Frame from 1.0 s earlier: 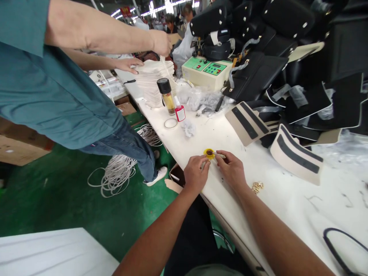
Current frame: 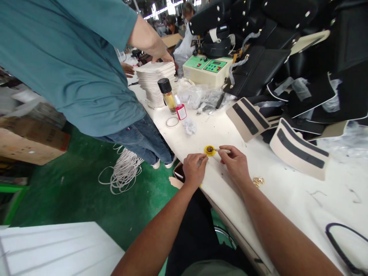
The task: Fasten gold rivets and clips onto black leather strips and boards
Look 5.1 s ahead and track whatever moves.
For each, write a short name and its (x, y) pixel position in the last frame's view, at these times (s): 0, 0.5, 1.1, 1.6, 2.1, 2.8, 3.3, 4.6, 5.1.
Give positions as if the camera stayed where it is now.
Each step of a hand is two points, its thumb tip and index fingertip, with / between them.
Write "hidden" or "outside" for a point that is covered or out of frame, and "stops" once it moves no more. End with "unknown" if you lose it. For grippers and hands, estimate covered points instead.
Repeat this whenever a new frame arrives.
awl with pale handle: (224, 151) (224, 151) (223, 151) (226, 152) (223, 153) (284, 161) (307, 187) (284, 190) (282, 191)
left hand: (206, 159)/(207, 157) (205, 157)/(205, 155) (206, 158)/(206, 156) (206, 158)/(206, 157) (207, 158)/(206, 157) (202, 158)/(202, 159) (255, 190)/(258, 183) (256, 191)/(247, 185) (254, 191)/(248, 186)
right hand: (219, 151)/(219, 149) (220, 148)/(218, 152) (219, 149)/(218, 152) (221, 150)/(219, 153) (217, 152)/(217, 154) (284, 158)/(280, 161) (315, 185)/(305, 183) (284, 185)/(277, 188) (277, 186)/(272, 189)

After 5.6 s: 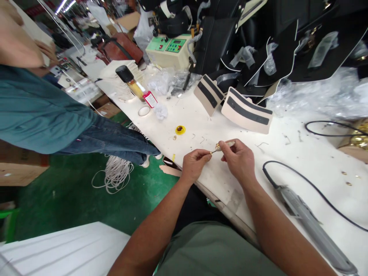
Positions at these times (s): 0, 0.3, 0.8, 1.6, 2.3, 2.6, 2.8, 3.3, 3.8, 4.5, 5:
awl with pale handle: (225, 146) (228, 144) (234, 141) (197, 126) (185, 131) (194, 129) (210, 141) (216, 148) (216, 149) (224, 144) (241, 137)
small gold rivet: (211, 153) (193, 151) (185, 148) (175, 146) stops
small gold rivet: hidden hidden hidden hidden hidden (193, 147) (198, 149) (201, 150) (200, 150) (199, 152) (187, 149)
left hand: (212, 156)/(210, 154) (191, 151)/(192, 151) (187, 147)/(188, 141) (203, 152)/(205, 152) (192, 149)/(194, 152) (189, 148)/(193, 149) (194, 149)/(197, 148) (199, 152)/(200, 150) (200, 152)/(201, 150) (197, 154)/(198, 153) (192, 150)/(192, 146)
right hand: (221, 142)/(222, 148) (229, 141)/(226, 143) (237, 137)/(235, 138) (193, 129)/(197, 126) (183, 132)/(183, 132) (191, 129)/(194, 128) (208, 141)/(211, 137) (213, 146)/(214, 147) (211, 148)/(213, 148) (222, 141)/(223, 145) (242, 133)/(241, 136)

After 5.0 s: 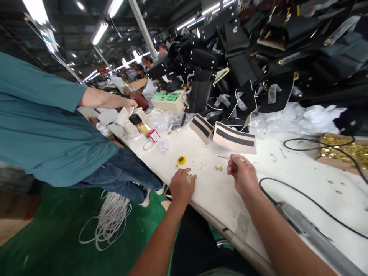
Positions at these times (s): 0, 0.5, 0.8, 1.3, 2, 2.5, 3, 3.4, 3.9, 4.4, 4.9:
awl with pale handle: (232, 158) (236, 156) (232, 158) (216, 169) (217, 169) (217, 170) (215, 173) (206, 178) (185, 161) stops
small gold rivet: hidden hidden (215, 166) (205, 172) (205, 172) (206, 174) (208, 182) (201, 180) stops
left hand: (194, 175)/(193, 171) (219, 169)/(218, 167) (214, 167)/(216, 169) (202, 171)/(207, 177) (204, 171)/(208, 177) (205, 174)/(208, 178) (208, 186)/(210, 183) (202, 182)/(203, 182) (202, 184)/(204, 183) (202, 186)/(204, 185) (202, 185)/(203, 182)
right hand: (231, 154)/(232, 157) (234, 153)/(235, 156) (230, 155)/(232, 158) (215, 166)/(217, 168) (214, 167)/(216, 169) (214, 167)/(216, 170) (213, 171)/(217, 174) (204, 177)/(209, 177) (187, 162)/(192, 159) (186, 161)/(186, 160) (186, 160)/(190, 158)

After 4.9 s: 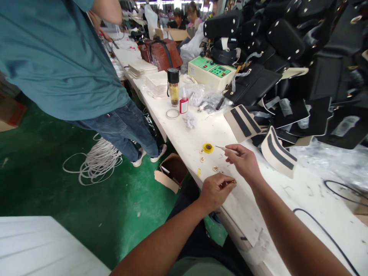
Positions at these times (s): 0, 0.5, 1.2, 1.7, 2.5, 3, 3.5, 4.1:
awl with pale handle: (229, 150) (259, 185) (257, 184) (256, 182) (201, 126) stops
small gold rivet: (235, 182) (234, 178) (236, 179) (237, 183) (238, 189) (241, 188) (219, 209) (291, 241)
left hand: (234, 185)/(236, 183) (235, 182)/(235, 179) (236, 182)/(236, 180) (237, 185)/(239, 184) (236, 192)/(239, 190) (242, 193)/(239, 188) (216, 214)/(219, 205) (282, 255)/(290, 238)
right hand: (226, 151)/(226, 150) (254, 183)/(253, 181) (253, 183)/(253, 182) (252, 179)/(251, 182) (201, 128)/(199, 126) (211, 135)/(213, 131) (227, 233)/(224, 216) (306, 262)/(281, 244)

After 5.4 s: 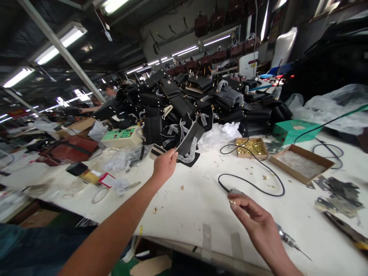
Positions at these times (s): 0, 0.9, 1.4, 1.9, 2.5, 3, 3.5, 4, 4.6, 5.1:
black and beige leather panel with strips: (189, 143) (202, 217) (203, 210) (209, 213) (213, 216) (212, 232) (200, 229) (237, 263) outside outside
small gold rivet: (232, 202) (220, 206) (208, 210) (213, 213) (216, 217) hidden hidden hidden outside hidden
left hand: (177, 154)/(179, 151) (201, 217)/(203, 212) (203, 219)/(205, 216) (207, 225)/(212, 220) (210, 235)/(215, 222) (207, 239)/(210, 225) (212, 242)/(211, 223) (231, 247)/(219, 219) outside (228, 271)/(226, 268)
right hand: (232, 205)/(232, 207) (220, 215)/(221, 213) (211, 215)/(211, 220) (217, 219)/(215, 219) (217, 222)/(221, 226) (219, 248)/(210, 231) (208, 250)/(206, 230) (254, 252)/(240, 241) outside (234, 275)/outside

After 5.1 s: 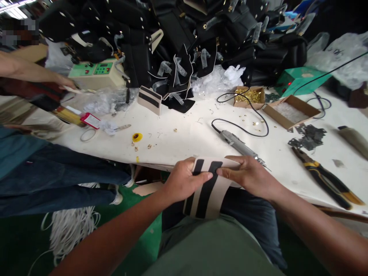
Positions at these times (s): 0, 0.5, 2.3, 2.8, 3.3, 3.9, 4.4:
black and beige leather panel with strips: (208, 186) (203, 179) (200, 160) (204, 167) (197, 170) (196, 174) (197, 175)
left hand: (211, 174)/(210, 173) (204, 159)/(203, 157) (210, 170)/(205, 163) (208, 164)/(205, 157) (204, 156)/(205, 151) stops
right hand: (217, 173)/(221, 177) (206, 155)/(210, 158) unknown

